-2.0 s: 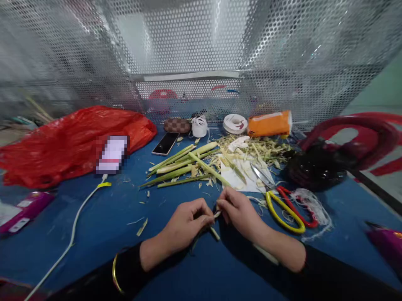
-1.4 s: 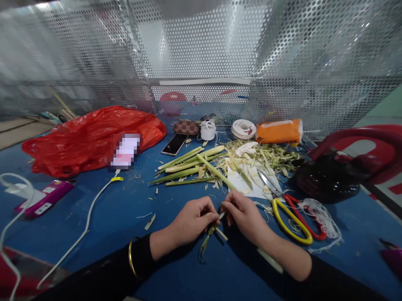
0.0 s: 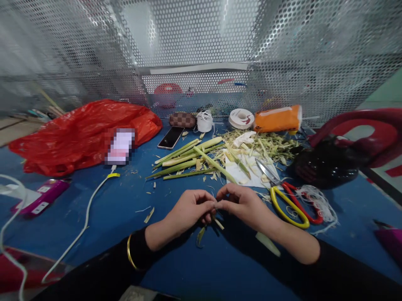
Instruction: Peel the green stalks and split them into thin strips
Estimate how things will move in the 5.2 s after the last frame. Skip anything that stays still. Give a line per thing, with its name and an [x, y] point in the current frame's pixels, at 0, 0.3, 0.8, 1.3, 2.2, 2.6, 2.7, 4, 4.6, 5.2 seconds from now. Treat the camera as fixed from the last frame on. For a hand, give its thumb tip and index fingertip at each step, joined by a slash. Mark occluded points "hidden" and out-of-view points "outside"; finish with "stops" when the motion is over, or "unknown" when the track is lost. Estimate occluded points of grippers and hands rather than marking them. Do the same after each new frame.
small split green stalk piece: [214, 220] [213, 219] [212, 216] [212, 213] [213, 212] [212, 209] [212, 208] [213, 205] [217, 205] [220, 210]
left hand: [219, 204]/[217, 208] [219, 202]/[216, 205] [220, 199]/[214, 203] [218, 198]/[213, 201] [213, 202]/[211, 203] [208, 199]/[212, 204] [209, 199]/[212, 204] [208, 201]/[212, 206] [211, 204]/[212, 210] [213, 208]/[218, 214]
right hand: [216, 203]/[218, 202] [214, 208]/[220, 209] [220, 203]/[220, 207] [219, 200]/[220, 206] [217, 201]/[216, 200] [217, 202]/[213, 197] [216, 201]/[213, 196] [223, 188]/[225, 195] [222, 185]/[224, 194] [218, 190]/[224, 196]

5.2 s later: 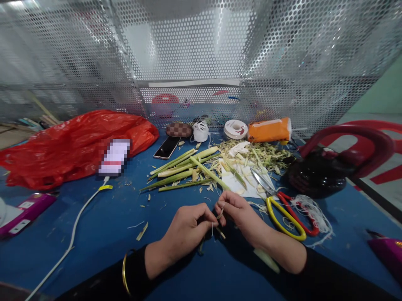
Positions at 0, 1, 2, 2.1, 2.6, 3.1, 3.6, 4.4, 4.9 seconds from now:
small split green stalk piece: [217, 224] [222, 206] [215, 214] [215, 214] [214, 212] [215, 209] [216, 211] [212, 209] [205, 197]
scissors with red and yellow handles: [280, 206] [280, 206] [280, 206] [280, 206] [280, 206] [280, 206] [280, 206] [280, 206] [273, 197]
left hand: [211, 222]/[215, 229] [230, 200]/[225, 204] [222, 206]/[220, 210] [222, 206]/[219, 210] [221, 202]/[218, 204] [222, 198]/[219, 207] [224, 200]/[219, 209] [222, 204]/[217, 207] [210, 187]/[208, 193]
right hand: [215, 203]/[221, 209] [230, 188]/[233, 195] [224, 195]/[227, 204] [221, 197]/[224, 204] [218, 197]/[218, 203] [222, 195]/[225, 204] [221, 196]/[229, 206] [223, 193]/[233, 206] [277, 201]/[274, 194]

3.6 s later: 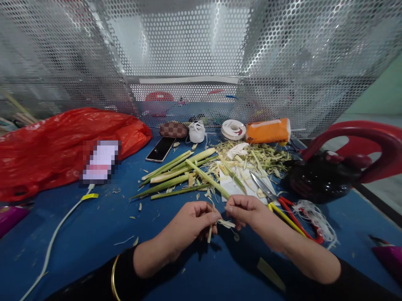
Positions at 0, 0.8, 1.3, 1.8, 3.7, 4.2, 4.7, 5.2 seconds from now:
small split green stalk piece: [215, 224] [212, 221] [203, 207] [205, 209] [201, 206] [199, 197] [204, 204] [206, 207]
scissors with red and yellow handles: [279, 207] [279, 207] [276, 202] [273, 201] [291, 213] [257, 221] [247, 231] [246, 232]
left hand: [225, 211]/[220, 221] [222, 215]/[217, 218] [209, 195]/[206, 202] [211, 197]/[206, 206] [206, 196]/[204, 202] [201, 189]/[199, 193] [207, 197]/[205, 199] [209, 198]/[207, 201]
right hand: [221, 207]/[230, 217] [223, 202]/[235, 217] [280, 208]/[277, 200] [295, 217]/[285, 212] [285, 201]/[292, 242] [248, 236]/[237, 220] [239, 248]/[238, 239] [235, 245]/[236, 241]

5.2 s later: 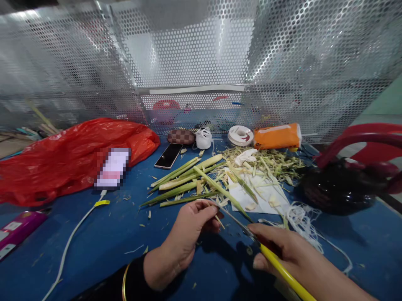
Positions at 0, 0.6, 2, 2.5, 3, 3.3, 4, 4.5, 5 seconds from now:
small split green stalk piece: [217, 217] [217, 216] [224, 219] [226, 216] [214, 207] [197, 188] [198, 192] stops
scissors with red and yellow handles: [261, 245] [259, 245] [255, 212] [254, 212] [257, 208] [265, 219] [256, 228] [256, 228] [259, 223]
left hand: [220, 207]/[218, 209] [219, 206]/[216, 211] [216, 201]/[226, 205] [233, 219]/[232, 214] [225, 212]/[217, 206] [204, 191]/[197, 185] [209, 197]/[201, 189] [207, 196]/[200, 189] [207, 194]/[200, 187]
right hand: [249, 259]/[250, 254] [248, 259]/[248, 253] [232, 209]/[236, 193] [231, 212]/[235, 196] [236, 213]/[238, 196] [259, 238]/[246, 204] [249, 242]/[239, 231] [249, 246]/[244, 240] [252, 232]/[240, 221]

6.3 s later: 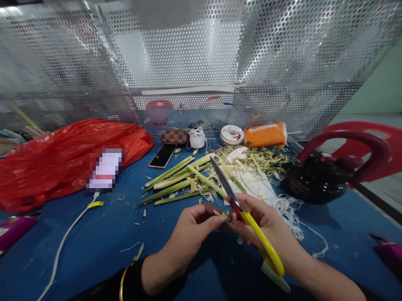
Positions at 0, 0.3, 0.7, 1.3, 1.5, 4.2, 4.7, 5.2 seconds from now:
small split green stalk piece: [224, 216] [223, 214] [221, 213] [202, 195] [198, 188] [197, 187] stops
scissors with red and yellow handles: [244, 215] [244, 215] [242, 215] [259, 202] [259, 211] [260, 229] stops
left hand: [228, 218]/[226, 220] [225, 215]/[225, 215] [225, 215]/[224, 215] [210, 196]/[206, 192] [203, 190]/[198, 187] [200, 191]/[195, 184] stops
right hand: [226, 221]/[224, 204] [227, 221]/[224, 203] [226, 224]/[226, 203] [241, 204]/[239, 189] [250, 226]/[239, 200] [248, 241]/[246, 239] unknown

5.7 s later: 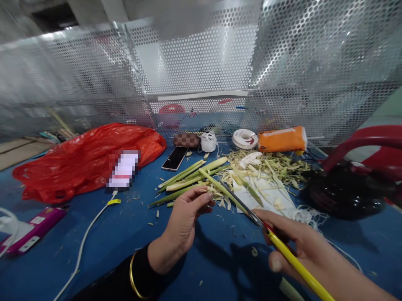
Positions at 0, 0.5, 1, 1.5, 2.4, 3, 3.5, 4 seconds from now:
small split green stalk piece: [210, 191] [210, 201] [209, 201] [210, 204] [210, 216] [212, 220] stops
scissors with red and yellow handles: [269, 233] [264, 229] [263, 221] [262, 222] [259, 222] [261, 224] stops
left hand: [214, 193]/[210, 191] [213, 193]/[211, 198] [208, 190]/[207, 192] [209, 193]/[210, 195] [211, 198]/[212, 200] [214, 202]/[214, 203] [212, 204]/[214, 206] [212, 203]/[212, 206]
right hand: [259, 254]/[242, 214] [255, 240]/[248, 210] [258, 230]/[254, 201] [260, 231]/[252, 202] [255, 237]/[248, 203] [258, 233]/[250, 204] [264, 233]/[250, 205] [264, 233]/[250, 204]

